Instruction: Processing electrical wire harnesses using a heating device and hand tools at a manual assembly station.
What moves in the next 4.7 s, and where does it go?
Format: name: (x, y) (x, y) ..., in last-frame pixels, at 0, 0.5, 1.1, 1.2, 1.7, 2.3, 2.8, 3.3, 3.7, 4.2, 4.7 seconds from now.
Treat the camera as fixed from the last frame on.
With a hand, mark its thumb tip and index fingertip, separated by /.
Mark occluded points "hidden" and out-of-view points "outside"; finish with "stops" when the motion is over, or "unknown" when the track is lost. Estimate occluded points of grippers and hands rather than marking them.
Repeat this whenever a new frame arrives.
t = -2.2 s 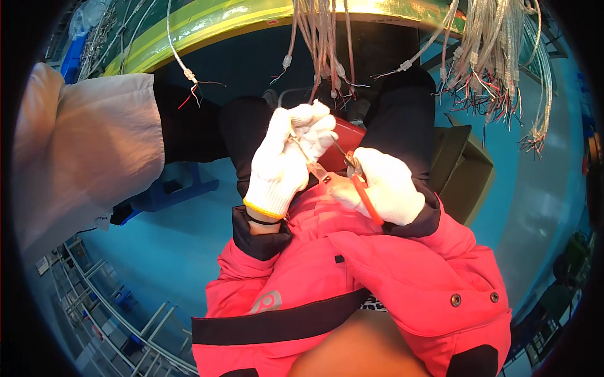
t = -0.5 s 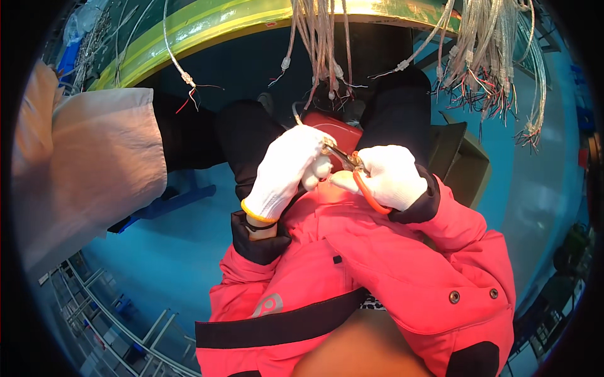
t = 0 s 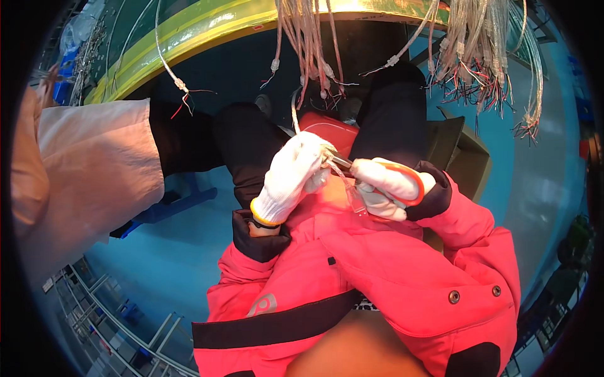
red-handled scissors: (364, 171) (366, 184) (366, 184) (366, 186) (368, 186) (379, 186) (381, 184) (369, 192) (374, 144) (359, 155) (343, 156)
clear USB cable with ferrite core: (323, 154) (317, 161) (323, 161) (323, 162) (328, 165) (346, 177) (315, 153) (324, 176) (345, 164) (308, 119) (323, 118)
left hand: (312, 145)/(326, 148) (314, 159)/(327, 151) (337, 154)/(338, 166) (339, 156)/(337, 166) (330, 159)/(334, 161) (344, 169)/(359, 165) (342, 174)/(322, 140) (323, 176)/(316, 176) (339, 156)/(354, 176) (305, 118)/(325, 108) (321, 132)/(336, 101)
right hand: (357, 165)/(385, 205) (358, 181)/(381, 206) (351, 190)/(372, 187) (354, 194)/(372, 202) (359, 187)/(377, 211) (378, 159)/(343, 192) (377, 160)/(389, 208) (356, 200)/(378, 205) (377, 158)/(387, 135) (344, 179)/(364, 159) (325, 173)/(347, 160)

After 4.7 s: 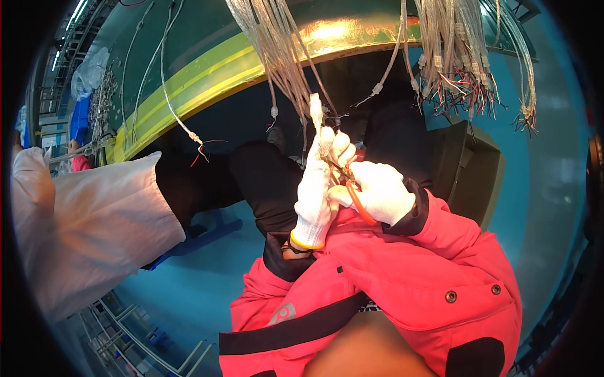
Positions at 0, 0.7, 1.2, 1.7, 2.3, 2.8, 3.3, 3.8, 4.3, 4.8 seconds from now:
red-handled scissors: (349, 181) (356, 179) (358, 174) (362, 173) (360, 171) (359, 172) (368, 180) (364, 178) (368, 172) (380, 190)
clear USB cable with ferrite core: (323, 151) (318, 152) (317, 157) (318, 158) (315, 155) (314, 156) (320, 156) (330, 153) (343, 161) (357, 171)
left hand: (322, 165)/(334, 133) (316, 154)/(329, 150) (317, 154)/(326, 148) (321, 149)/(328, 147) (316, 148)/(328, 139) (316, 148)/(333, 140) (316, 150)/(332, 140) (335, 157)/(338, 149) (348, 168)/(341, 154) (354, 179)/(355, 165)
right hand: (333, 199)/(353, 185) (342, 199)/(368, 184) (348, 207)/(372, 172) (352, 206)/(376, 171) (350, 205)/(372, 164) (349, 203)/(372, 169) (350, 197)/(376, 198) (347, 190)/(371, 183) (355, 199)/(376, 165) (365, 209)/(387, 194)

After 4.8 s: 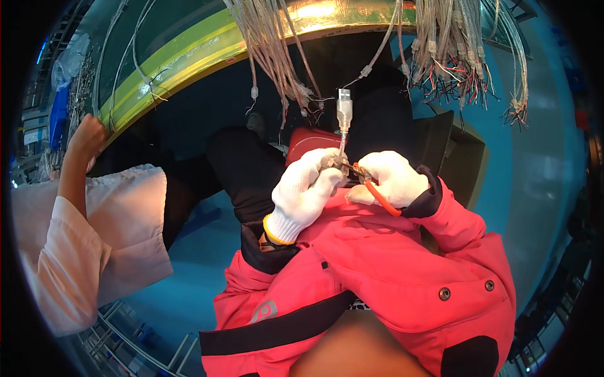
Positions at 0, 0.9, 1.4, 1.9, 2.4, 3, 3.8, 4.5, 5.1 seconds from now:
red-handled scissors: (364, 179) (358, 182) (355, 187) (365, 187) (346, 184) (346, 146) (364, 125) (351, 148) (342, 139)
clear USB cable with ferrite core: (340, 160) (325, 160) (326, 165) (328, 174) (316, 165) (308, 165) (321, 159) (321, 167) (322, 177)
left hand: (337, 169)/(338, 153) (310, 161)/(323, 146) (305, 170)/(322, 152) (312, 171)/(319, 153) (305, 150)/(315, 142) (298, 158)/(316, 148) (320, 158)/(322, 138) (294, 156)/(318, 157) (323, 164)/(327, 177)
right hand: (349, 199)/(371, 183) (343, 195)/(356, 199) (343, 197)/(362, 212) (350, 206)/(380, 192) (329, 194)/(353, 188) (328, 176)/(333, 170) (340, 128)/(346, 139) (325, 150)/(325, 151) (321, 145)/(322, 154)

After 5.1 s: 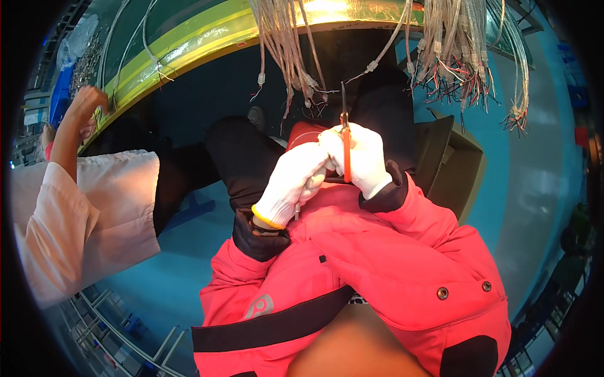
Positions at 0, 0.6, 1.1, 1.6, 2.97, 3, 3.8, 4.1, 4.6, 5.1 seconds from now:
red-handled scissors: (345, 132) (354, 150) (346, 131) (354, 138) (332, 181) (332, 181) (334, 186) (334, 183) (362, 160) (347, 169)
clear USB cable with ferrite core: (323, 168) (327, 176) (308, 143) (326, 150) (297, 128) (298, 128) (304, 127) (305, 130) (302, 128) (330, 168)
left hand: (325, 154)/(328, 168) (323, 184)/(316, 187) (298, 165)/(307, 153) (324, 188)/(328, 186) (305, 156)/(298, 135) (306, 156)/(299, 135) (308, 165)/(306, 139) (316, 166)/(311, 140) (300, 162)/(305, 145) (324, 199)/(331, 201)
right hand: (324, 136)/(324, 145) (334, 151)/(332, 161) (325, 140)/(323, 155) (333, 144)/(330, 159) (347, 183)/(338, 213) (347, 184)/(338, 213) (336, 189)/(344, 218) (335, 185)/(349, 219) (347, 172)/(346, 185) (333, 197)/(339, 189)

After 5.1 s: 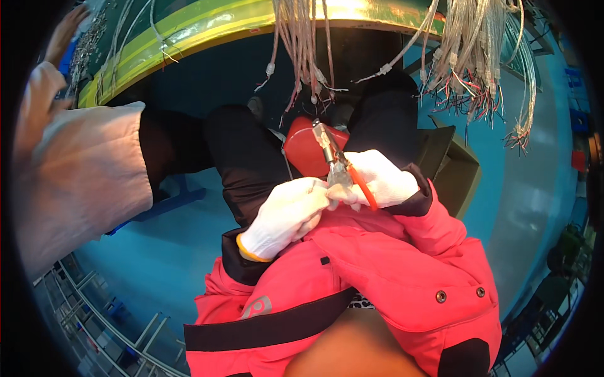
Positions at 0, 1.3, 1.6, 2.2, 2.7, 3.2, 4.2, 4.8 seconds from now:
red-handled scissors: (349, 168) (357, 66) (372, 92) (354, 132) (329, 175) (327, 175) stops
clear USB cable with ferrite core: (332, 165) (300, 150) (318, 146) (310, 139) (266, 140) (261, 123) (284, 121) (295, 119)
left hand: (323, 197)/(329, 199) (285, 186)/(290, 160) (291, 180)/(301, 158) (264, 152)/(268, 140) (261, 135)/(288, 139) (258, 131)/(290, 130) (287, 137)/(302, 140) (280, 132)/(314, 140)
right hand: (333, 195)/(338, 188) (358, 59)/(353, 56) (365, 78)/(356, 79) (324, 154)/(317, 150) (341, 161)/(335, 202) (339, 156)/(352, 207) (331, 173)/(347, 211) (333, 171)/(342, 213)

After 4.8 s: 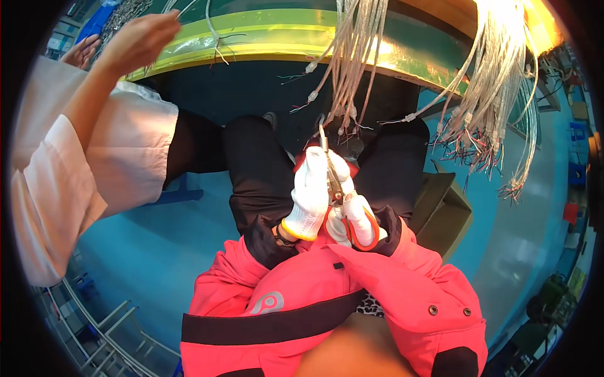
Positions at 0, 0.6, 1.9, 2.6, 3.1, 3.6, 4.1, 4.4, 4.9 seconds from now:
clear USB cable with ferrite core: (325, 144) (327, 143) (332, 143) (329, 143) (327, 145) (328, 148) (334, 154) stops
left hand: (309, 153)/(336, 166) (310, 155)/(335, 166) (311, 152)/(336, 174) (311, 151)/(339, 173) (309, 155)/(339, 177) (307, 157)/(341, 180) (312, 159)/(344, 188) (319, 163)/(345, 197) (318, 163)/(347, 197)
right hand: (349, 195)/(348, 233) (342, 196)/(347, 234) (344, 197)/(339, 228) (339, 203)/(339, 229) (343, 203)/(345, 238) (351, 203)/(336, 229) (345, 211)/(334, 214) (346, 214)/(335, 187) (350, 209)/(342, 220)

